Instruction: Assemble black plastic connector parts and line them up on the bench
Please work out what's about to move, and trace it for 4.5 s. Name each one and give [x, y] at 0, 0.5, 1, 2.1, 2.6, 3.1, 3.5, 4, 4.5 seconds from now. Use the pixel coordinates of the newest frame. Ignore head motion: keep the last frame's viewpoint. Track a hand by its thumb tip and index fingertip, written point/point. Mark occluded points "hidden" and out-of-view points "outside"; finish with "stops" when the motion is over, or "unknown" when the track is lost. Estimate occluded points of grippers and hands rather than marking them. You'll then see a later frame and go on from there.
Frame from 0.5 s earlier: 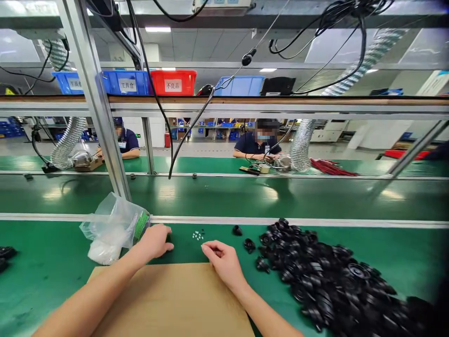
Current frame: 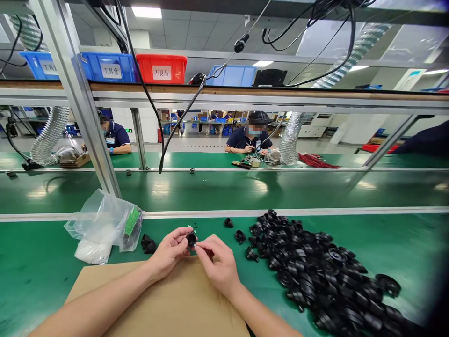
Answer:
black plastic connector part: [192, 240] [193, 244] [193, 245] [195, 244] [214, 239] [233, 235] stops
black plastic connector part: [150, 246] [150, 246] [150, 246] [150, 246] [148, 245] [172, 237] hidden hidden hidden
left hand: [189, 239]/[193, 230] [192, 249]/[194, 232] [193, 249]/[194, 234] [193, 245]/[195, 233] [143, 252]/[155, 228] [181, 234]/[181, 226] [180, 235]/[183, 233] unknown
right hand: [200, 247]/[196, 249] [199, 248]/[193, 249] [198, 246]/[193, 252] [196, 251]/[192, 250] [218, 233]/[218, 231] [202, 238]/[197, 227] [198, 245]/[200, 242] [200, 249]/[197, 244] [202, 247]/[204, 246]

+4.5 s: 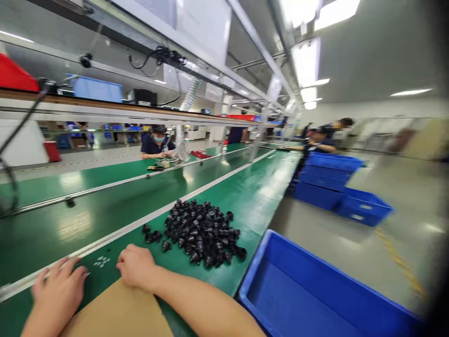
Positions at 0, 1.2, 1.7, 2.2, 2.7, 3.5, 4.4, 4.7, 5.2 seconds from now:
black plastic connector part: hidden [49, 282] [49, 282] [49, 282] [49, 282] [49, 282] [91, 268] [95, 274] [97, 275]
left hand: [83, 272]/[85, 274] [100, 264]/[102, 271] [105, 274]/[108, 277] [103, 268]/[107, 278] [105, 267]/[111, 274] [94, 265]/[101, 269] [97, 272]/[96, 255] [100, 279]/[100, 257] [101, 280]/[102, 258]
right hand: [118, 269]/[120, 268] [109, 262]/[107, 269] [106, 268]/[106, 275] [107, 265]/[106, 272] [109, 266]/[103, 272] [110, 265]/[110, 268] [110, 263]/[108, 267] [105, 270]/[103, 276] [106, 271]/[103, 278]

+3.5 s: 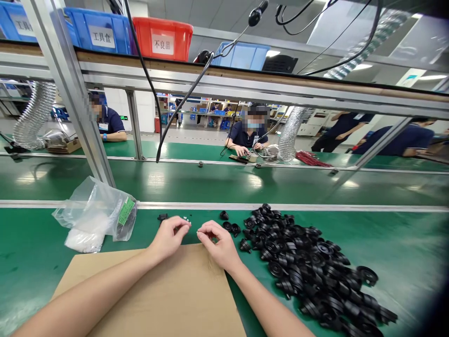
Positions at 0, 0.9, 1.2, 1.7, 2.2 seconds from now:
black plastic connector part: [163, 217] [190, 228] [192, 234] [192, 236] [192, 239]
left hand: [189, 225]/[191, 230] [189, 231]/[192, 219] [190, 238]/[194, 222] [190, 239]/[196, 224] [189, 240]/[199, 228]
right hand: [200, 233]/[199, 236] [202, 233]/[199, 234] [197, 235]/[194, 238] [196, 236]/[193, 240] [195, 238]/[191, 241]

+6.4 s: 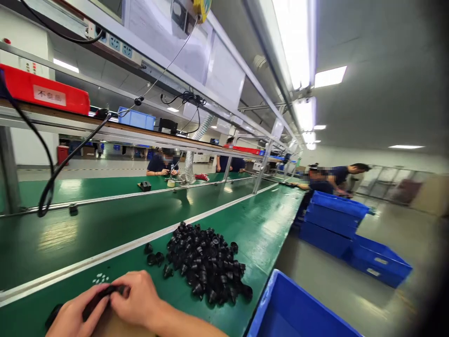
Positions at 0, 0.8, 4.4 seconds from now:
black plastic connector part: [116, 290] [144, 261] hidden
left hand: [105, 297]/[111, 288] [86, 284]/[97, 278] [98, 281]/[96, 292]
right hand: [114, 300]/[110, 288] [116, 280]/[107, 266] [116, 280]/[113, 273]

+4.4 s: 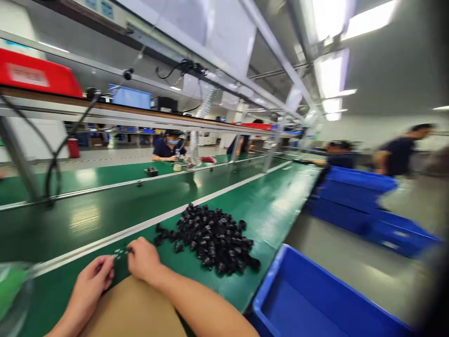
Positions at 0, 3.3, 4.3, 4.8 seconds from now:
left hand: [113, 258]/[113, 267] [116, 270]/[113, 254] [114, 266]/[114, 249] [114, 264]/[113, 249]
right hand: [130, 257]/[127, 251] [118, 260]/[118, 258] [117, 260]/[115, 271] [117, 259]/[116, 257]

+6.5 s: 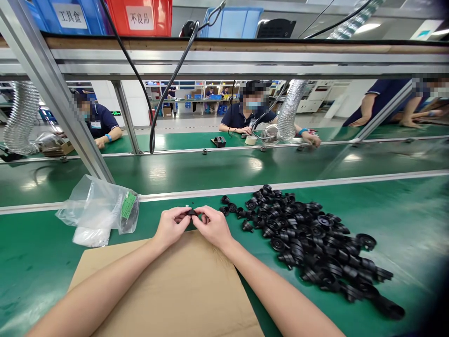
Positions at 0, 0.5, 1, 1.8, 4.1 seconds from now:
black plastic connector part: [192, 213] [205, 208] hidden hidden hidden
left hand: [189, 217]/[193, 211] [184, 210]/[187, 204] [178, 213]/[184, 207] [182, 208]/[188, 209] [178, 204]/[183, 203]
right hand: [195, 216]/[193, 214] [209, 209]/[206, 209] [219, 204]/[216, 197] [185, 211]/[186, 209] [137, 190]/[137, 194]

